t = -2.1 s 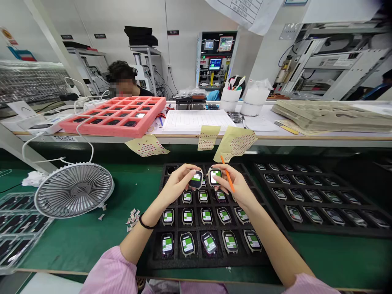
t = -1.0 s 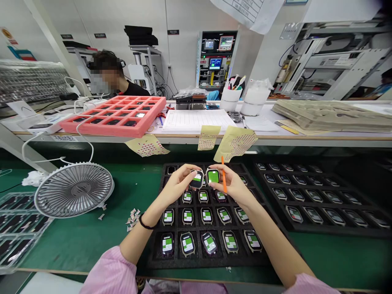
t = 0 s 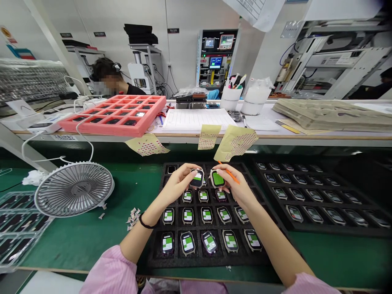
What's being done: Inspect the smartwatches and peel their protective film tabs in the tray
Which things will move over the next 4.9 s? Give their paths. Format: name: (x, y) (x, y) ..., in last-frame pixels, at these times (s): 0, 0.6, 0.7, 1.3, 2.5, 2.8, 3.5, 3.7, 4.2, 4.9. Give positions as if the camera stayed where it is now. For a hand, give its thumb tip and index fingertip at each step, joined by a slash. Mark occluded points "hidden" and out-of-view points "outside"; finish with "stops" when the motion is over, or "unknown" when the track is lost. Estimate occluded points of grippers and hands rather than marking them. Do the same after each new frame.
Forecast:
smartwatch body: (197, 178) (197, 176) (197, 177) (196, 178) (197, 174) (194, 175) (197, 172) (197, 170) (195, 171) (192, 174)
left hand: (198, 171)/(201, 171) (200, 174)/(201, 168) (197, 170)/(201, 170) (196, 169)/(200, 171) (203, 180)/(200, 167) (201, 176)/(198, 170) (198, 173)/(199, 163) (198, 174)/(198, 160) (200, 176)/(198, 164) (200, 173)/(197, 168)

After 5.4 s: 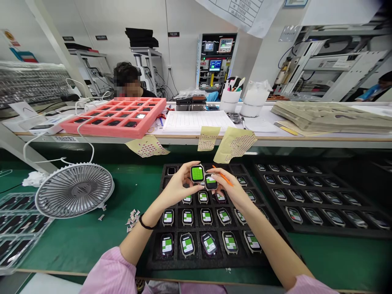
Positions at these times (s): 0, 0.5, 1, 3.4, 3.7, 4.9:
orange plastic stick: (223, 176) (223, 176) (223, 175) (229, 192) (247, 200) (256, 206)
smartwatch body: (197, 173) (194, 174) (192, 177) (205, 196) (198, 186) (201, 187)
smartwatch body: (211, 181) (211, 182) (211, 182) (215, 192) (206, 185) (209, 185)
left hand: (205, 186)/(201, 164) (201, 176)/(199, 167) (195, 169)/(197, 169) (211, 206)/(215, 183) (202, 193)/(206, 174) (202, 193)/(209, 176)
right hand: (212, 175)/(207, 174) (212, 174)/(207, 175) (212, 174)/(208, 174) (216, 187)/(210, 180) (249, 187)/(223, 188) (255, 193)/(229, 199)

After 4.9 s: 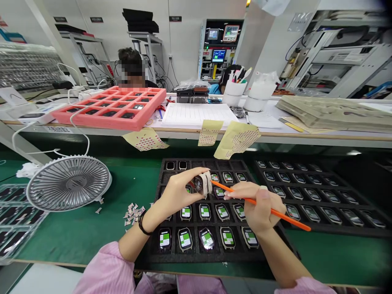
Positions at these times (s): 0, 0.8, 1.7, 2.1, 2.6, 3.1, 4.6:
orange plastic stick: (260, 206) (256, 201) (235, 183) (236, 184) (234, 184) (239, 179) (215, 171)
smartwatch body: (201, 184) (202, 183) (211, 180) (211, 181) (208, 180) (194, 166) (200, 165)
smartwatch body: (209, 182) (210, 182) (217, 173) (218, 175) (218, 175) (219, 174) (210, 165)
left hand: (202, 189)/(209, 172) (202, 188)/(209, 172) (212, 191)/(212, 168) (211, 190)/(215, 176) (211, 190)/(211, 167) (198, 176)/(192, 156) (203, 168)/(206, 164)
right hand: (259, 192)/(230, 197) (251, 189)/(224, 192) (214, 181)/(233, 188) (215, 182)/(234, 190) (215, 179)/(232, 189) (221, 175)/(236, 186) (212, 172)/(211, 172)

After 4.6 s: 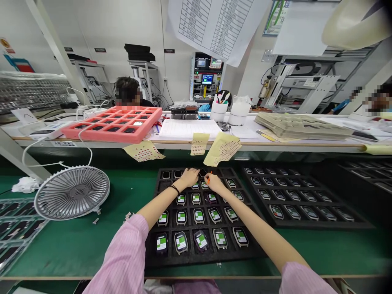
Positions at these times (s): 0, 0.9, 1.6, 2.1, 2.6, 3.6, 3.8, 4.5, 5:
orange plastic stick: (208, 179) hidden (218, 169) (216, 171) stops
smartwatch body: (195, 185) (195, 184) (193, 175) stops
smartwatch body: (205, 185) (206, 183) (207, 167) (206, 171) (205, 173) stops
left hand: (197, 176)/(200, 172) (197, 181)/(194, 181) (196, 184)/(198, 172) (198, 180)/(194, 168) (196, 178)/(194, 168) (197, 174)/(195, 171) (196, 173)/(195, 171) (201, 185)/(197, 171) (200, 184)/(195, 170)
right hand: (206, 179)/(204, 179) (206, 175)/(202, 178) (204, 173)/(204, 161) (205, 173)/(203, 165) (204, 174)/(202, 168) (203, 175)/(200, 171) stops

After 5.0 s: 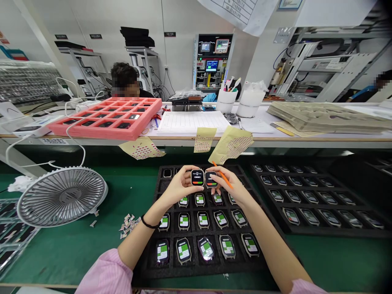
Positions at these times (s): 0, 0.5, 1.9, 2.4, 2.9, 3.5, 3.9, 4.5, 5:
left hand: (205, 189)/(199, 172) (205, 189)/(198, 171) (202, 183)/(194, 167) (198, 175)/(196, 168) (192, 169)/(192, 170) (192, 170)/(194, 166) (193, 171)/(195, 166) stops

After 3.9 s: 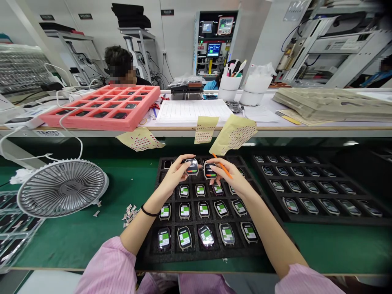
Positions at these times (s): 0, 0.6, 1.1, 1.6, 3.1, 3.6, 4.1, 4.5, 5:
left hand: (193, 162)/(195, 157) (195, 164)/(197, 156) (195, 163)/(196, 155) (194, 162)/(197, 155) (196, 165)/(197, 156) (195, 163)/(199, 161) (194, 164)/(199, 161) (196, 165)/(200, 161) (199, 168)/(198, 159)

